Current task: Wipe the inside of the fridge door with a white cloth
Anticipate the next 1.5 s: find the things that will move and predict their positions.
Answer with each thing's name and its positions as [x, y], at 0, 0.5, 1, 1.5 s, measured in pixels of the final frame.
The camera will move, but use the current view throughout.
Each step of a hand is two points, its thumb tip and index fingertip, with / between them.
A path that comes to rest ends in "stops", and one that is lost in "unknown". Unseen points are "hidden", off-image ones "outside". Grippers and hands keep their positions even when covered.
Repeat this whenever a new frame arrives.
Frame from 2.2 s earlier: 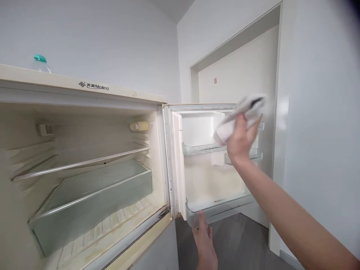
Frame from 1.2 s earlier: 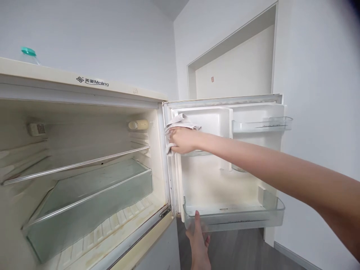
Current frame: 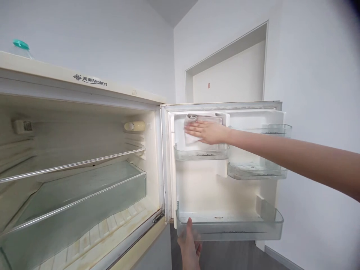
white cloth: [200, 128] [219, 129] [209, 146] [185, 149]
right hand: [197, 140]/[185, 132] [217, 139]/[215, 139] [205, 144]/[207, 147] [182, 147]/[184, 145]

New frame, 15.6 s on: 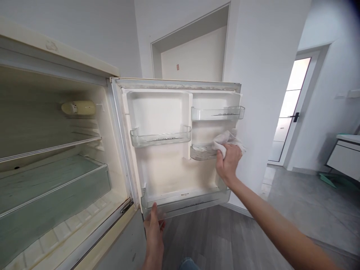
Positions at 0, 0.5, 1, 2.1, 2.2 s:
white cloth: [227, 144] [202, 147] hidden [176, 159] [172, 159]
fridge door with clear shelves: hidden [179, 148] [182, 147] [191, 145] [191, 144]
right hand: [218, 152]/[220, 145] [201, 163]/[198, 156] unknown

